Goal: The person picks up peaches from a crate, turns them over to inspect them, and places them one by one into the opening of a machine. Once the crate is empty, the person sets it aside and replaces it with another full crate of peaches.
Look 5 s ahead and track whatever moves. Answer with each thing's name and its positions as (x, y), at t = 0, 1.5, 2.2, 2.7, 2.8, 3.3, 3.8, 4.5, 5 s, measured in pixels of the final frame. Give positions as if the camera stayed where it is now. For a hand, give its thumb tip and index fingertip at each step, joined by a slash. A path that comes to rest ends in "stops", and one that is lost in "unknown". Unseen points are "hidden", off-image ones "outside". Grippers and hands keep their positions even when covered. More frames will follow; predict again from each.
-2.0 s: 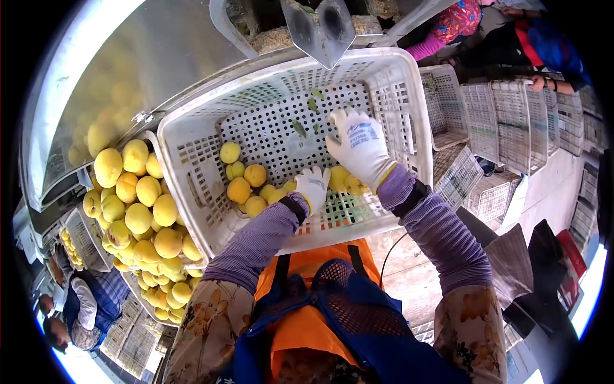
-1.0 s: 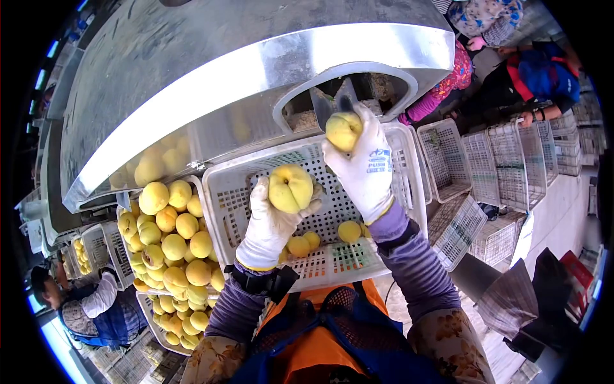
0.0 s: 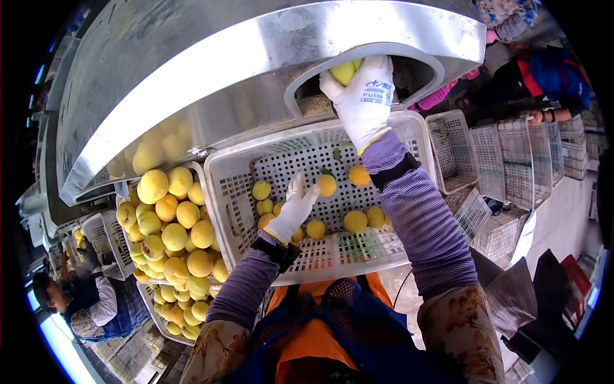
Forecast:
yellow peach: (359, 175) (347, 79) hidden hidden hidden hidden hidden hidden hidden
yellow peach: (325, 184) (314, 163) (352, 125) hidden hidden hidden hidden hidden hidden
yellow peach: (355, 221) (355, 221) (355, 221) (355, 221) (355, 221) (334, 195) (354, 95) hidden hidden
yellow peach: (316, 229) (316, 229) (316, 229) (310, 212) (308, 208) (302, 191) (302, 171) (349, 101) hidden
yellow peach: (261, 190) (261, 190) (261, 190) (261, 190) (261, 190) (261, 190) (261, 190) (261, 190) (276, 184)
left hand: (319, 193)/(301, 174) (299, 170)/(312, 144) (304, 146)/(310, 131) (323, 235)/(321, 221) (320, 233)/(320, 224) (285, 188)/(313, 178) (268, 163)/(314, 157) (283, 166)/(288, 152) (278, 190)/(258, 179)
right hand: (326, 68)/(355, 48) (330, 87)/(357, 61) (326, 142)/(367, 96) (332, 86)/(349, 84) (331, 167)/(341, 159) (331, 217)/(335, 170) (334, 106)/(369, 69) (330, 109)/(367, 74) (343, 125)/(353, 123)

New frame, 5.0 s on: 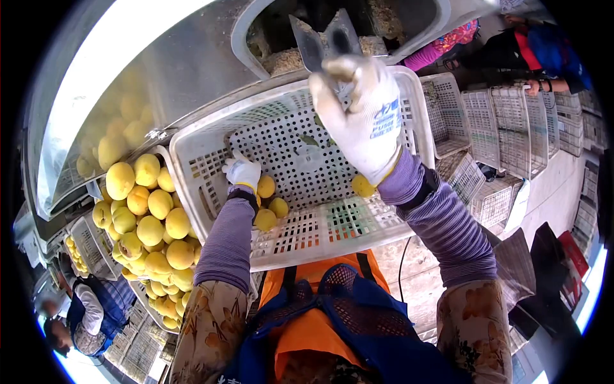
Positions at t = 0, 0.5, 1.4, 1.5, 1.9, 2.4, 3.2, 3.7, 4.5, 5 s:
yellow peach: (364, 184) (335, 159) (318, 9) hidden hidden hidden hidden hidden hidden hidden
yellow peach: (253, 157) (272, 147) (257, 126) (262, 125) (302, 116) hidden hidden hidden hidden hidden
yellow peach: (386, 189) (386, 189) (386, 189) (386, 189) (386, 189) (386, 189) (327, 159) (331, 37) hidden hidden
greenish-yellow peach: (230, 185) (230, 185) (230, 185) (230, 185) (230, 185) (230, 185) (290, 166) (243, 111) outside hidden
orange-yellow peach: (245, 201) (245, 201) (245, 201) (245, 201) (245, 201) (245, 201) (245, 201) hidden hidden (253, 187)
left hand: (256, 163)/(234, 154) (276, 145)/(266, 135) (221, 138)/(280, 106) (216, 132)/(275, 97) (264, 115)/(278, 79) (258, 152)/(247, 144) (275, 157)/(309, 155) (218, 115)/(283, 108) (224, 134)/(249, 128) (265, 186)/(248, 185)
right hand: (316, 78)/(331, 74) (332, 174)/(333, 143) (290, 15)/outside (283, 2)/(312, 1) (277, 141)/(323, 61) (294, 14)/(311, 3) (323, 178)/(332, 133) (307, 56)/(349, 17) (308, 60)/(355, 19) (298, 112)/(310, 83)

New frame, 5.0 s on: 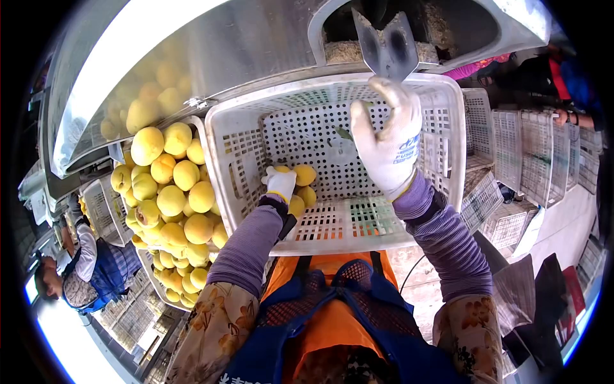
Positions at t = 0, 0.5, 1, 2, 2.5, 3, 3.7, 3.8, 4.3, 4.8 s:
yellow peach: (304, 175) (334, 158) (404, 43) hidden hidden hidden hidden hidden hidden hidden
orange-yellow peach: (282, 172) (306, 159) (327, 119) (386, 16) hidden hidden hidden hidden hidden hidden
yellow peach: hidden hidden hidden (302, 206) (352, 160) (354, 151) (402, 36) (393, 21) hidden hidden
yellow peach: hidden hidden hidden (295, 191) (295, 191) (320, 156) (339, 117) (344, 113) (411, 68) hidden
left hand: (294, 173)/(276, 169) (305, 150)/(301, 149) (274, 100)/(332, 97) (290, 161)/(255, 143) (315, 175)/(304, 167) (316, 152)/(321, 154) (321, 127)/(327, 95) (317, 118)/(326, 84) (331, 73)/(348, 46) (300, 123)/(308, 117)
right hand: (354, 103)/(372, 77) (329, 171)/(340, 146) (373, 52)/(420, 25) (356, 20)/(404, 2) (345, 185)/(350, 157) (353, 166)/(358, 135) (371, 52)/(420, 21) (363, 36)/(407, 9) (353, 92)/(415, 40) (395, 5)/(429, 2)

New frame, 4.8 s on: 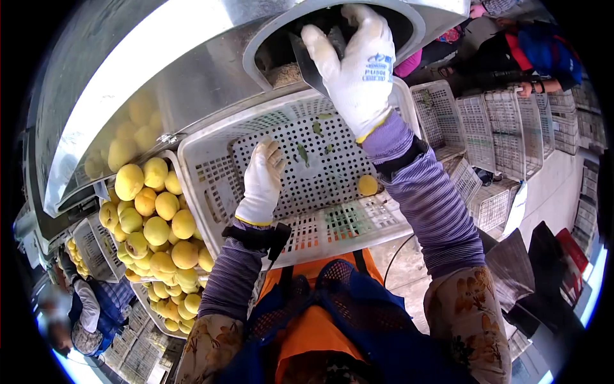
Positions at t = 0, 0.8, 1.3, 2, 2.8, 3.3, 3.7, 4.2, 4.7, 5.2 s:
white plastic crate: (302, 175) (302, 175) (302, 175) (303, 174) (461, 181) (471, 175) hidden hidden hidden (452, 119)
white plastic crate full of peaches: (173, 305) (173, 305) (173, 305) (173, 305) (173, 305) (173, 305) (173, 305) (179, 326) (179, 319) (187, 324)
yellow peach: (367, 185) (301, 150) (314, 39) hidden hidden hidden hidden hidden hidden hidden
left hand: (260, 144)/(269, 138) (274, 150)/(302, 127) (260, 154)/(279, 140) (240, 256)/(251, 248) (436, 191)/(437, 181) (293, 258)/(300, 251) (243, 337)/(242, 332) (220, 336)/(218, 332) (222, 331)/(219, 327) (228, 336)/(224, 332)
right hand: (310, 28)/(344, 15) (306, 177)/(319, 112) (297, 50)/(334, 20) (411, 165)/(410, 163) (489, 257)/(488, 254) (454, 208)/(453, 201) (261, 269)/(259, 267) (217, 293)/(223, 292) (219, 288)/(219, 292) (239, 305)/(235, 304)

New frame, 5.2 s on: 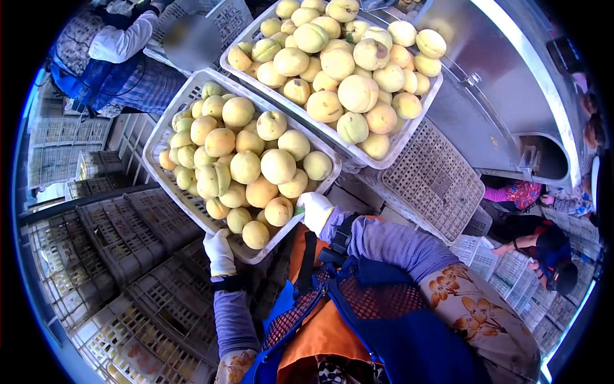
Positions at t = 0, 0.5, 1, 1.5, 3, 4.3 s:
white plastic crate full of peaches: (242, 165) (265, 168) (279, 175) (316, 207) (446, 272) (495, 196)
left hand: (225, 232)/(223, 223) (245, 250)/(246, 257) (196, 119)/(187, 113) (211, 172)/(210, 167) (342, 262)/(336, 250) (435, 125)/(425, 105)
right hand: (302, 212)/(298, 207) (339, 227)/(336, 218) (329, 234)/(323, 230) (372, 250)/(373, 251) (470, 284)/(468, 284) (513, 228)/(516, 230)

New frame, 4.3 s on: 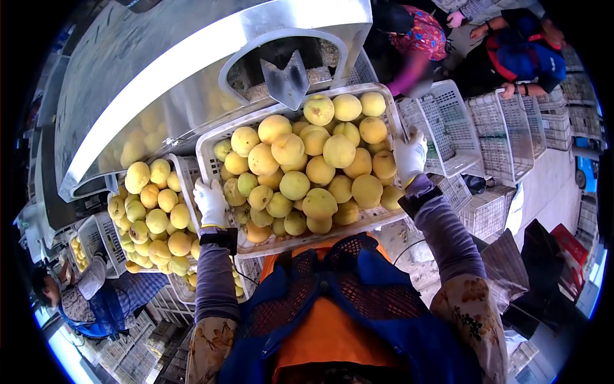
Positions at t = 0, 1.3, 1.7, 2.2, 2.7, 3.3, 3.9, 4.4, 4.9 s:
yellow peach: (339, 151) (287, 68) hidden hidden hidden hidden hidden hidden hidden
yellow peach: (288, 149) (261, 149) (283, 137) (300, 84) hidden hidden hidden hidden hidden
greenish-yellow peach: (319, 109) hidden hidden hidden (320, 112) (295, 100) hidden hidden hidden
yellow peach: (320, 170) (320, 170) (320, 170) (320, 170) (301, 153) (256, 128) (281, 129) (302, 114) hidden
left hand: (216, 181)/(198, 179) (203, 136)/(234, 121) (229, 134)/(246, 108) (238, 121)/(251, 106) (294, 166)/(278, 128) (193, 116)/(249, 104) (224, 122)/(255, 111) (215, 120)/(236, 106) (265, 178)/(270, 141)
right hand: (399, 138)/(409, 130) (264, 69)/(291, 43) (246, 167)/(271, 97) (271, 87)/(292, 52) (304, 124)/(325, 97) (265, 117)/(290, 63) (236, 155)/(258, 86) (246, 122)/(280, 75) (299, 134)/(310, 101)

